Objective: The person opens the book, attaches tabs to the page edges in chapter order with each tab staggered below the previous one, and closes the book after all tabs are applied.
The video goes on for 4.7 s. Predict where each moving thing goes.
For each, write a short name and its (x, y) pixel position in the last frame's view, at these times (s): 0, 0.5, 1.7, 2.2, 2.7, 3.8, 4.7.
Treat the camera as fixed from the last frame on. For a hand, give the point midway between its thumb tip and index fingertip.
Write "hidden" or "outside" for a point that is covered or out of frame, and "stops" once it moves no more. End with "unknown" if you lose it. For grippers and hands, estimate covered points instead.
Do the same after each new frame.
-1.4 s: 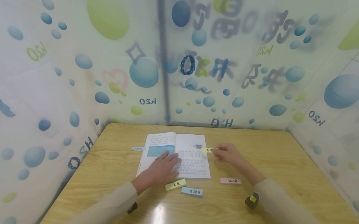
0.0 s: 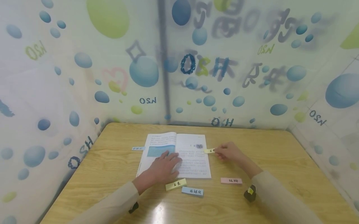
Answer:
left hand: (176, 166) (177, 166) (197, 152) (199, 146) (200, 146) (198, 153) (183, 160)

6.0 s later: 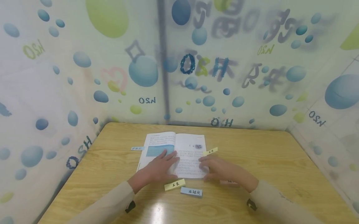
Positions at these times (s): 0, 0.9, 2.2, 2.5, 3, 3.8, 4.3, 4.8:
single yellow sticky tab: (210, 151) (210, 144) hidden hidden hidden (137, 152) stops
left hand: (175, 168) (186, 168) (153, 149) (147, 149) (160, 152) (173, 162) stops
right hand: (199, 174) (196, 164) (210, 162) (204, 168) (197, 173) (196, 174) (197, 172) (198, 169)

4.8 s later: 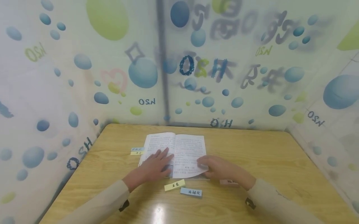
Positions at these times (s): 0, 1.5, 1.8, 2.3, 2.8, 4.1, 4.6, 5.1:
left hand: (170, 162) (171, 155) (160, 147) (149, 151) (151, 154) (187, 165) (191, 167) (190, 167)
right hand: (197, 169) (210, 159) (207, 164) (201, 168) (196, 173) (196, 172) (196, 171) (195, 167)

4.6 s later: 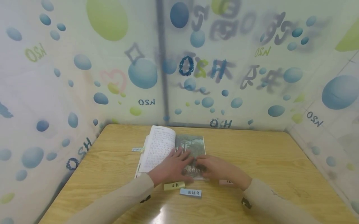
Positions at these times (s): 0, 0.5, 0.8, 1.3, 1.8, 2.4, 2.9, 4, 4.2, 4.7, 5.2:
left hand: (190, 167) (190, 167) (184, 164) (168, 156) (154, 147) (151, 151) (163, 154) (174, 153) (173, 151) (172, 151) (170, 144)
right hand: (195, 171) (194, 167) (199, 159) (205, 156) (201, 165) (199, 167) (196, 168) (190, 175) stops

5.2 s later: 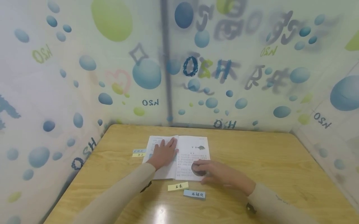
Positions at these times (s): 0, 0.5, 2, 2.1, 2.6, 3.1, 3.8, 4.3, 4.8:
left hand: (174, 145) (176, 141) (175, 166) (175, 167) (174, 168) (178, 162) (180, 161) unknown
right hand: (195, 176) (195, 176) (195, 176) (195, 175) (195, 175) (214, 163) (226, 185) (230, 187) (230, 186)

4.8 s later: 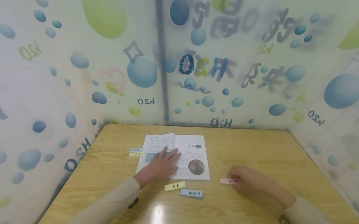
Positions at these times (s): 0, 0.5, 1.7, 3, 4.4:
pink sticky tab pad: (230, 181) (225, 170) (197, 157) (192, 159) (193, 158)
left hand: (176, 160) (173, 156) (184, 157) (184, 161) (185, 161)
right hand: (226, 184) (222, 173) (194, 160) (189, 162) (191, 161)

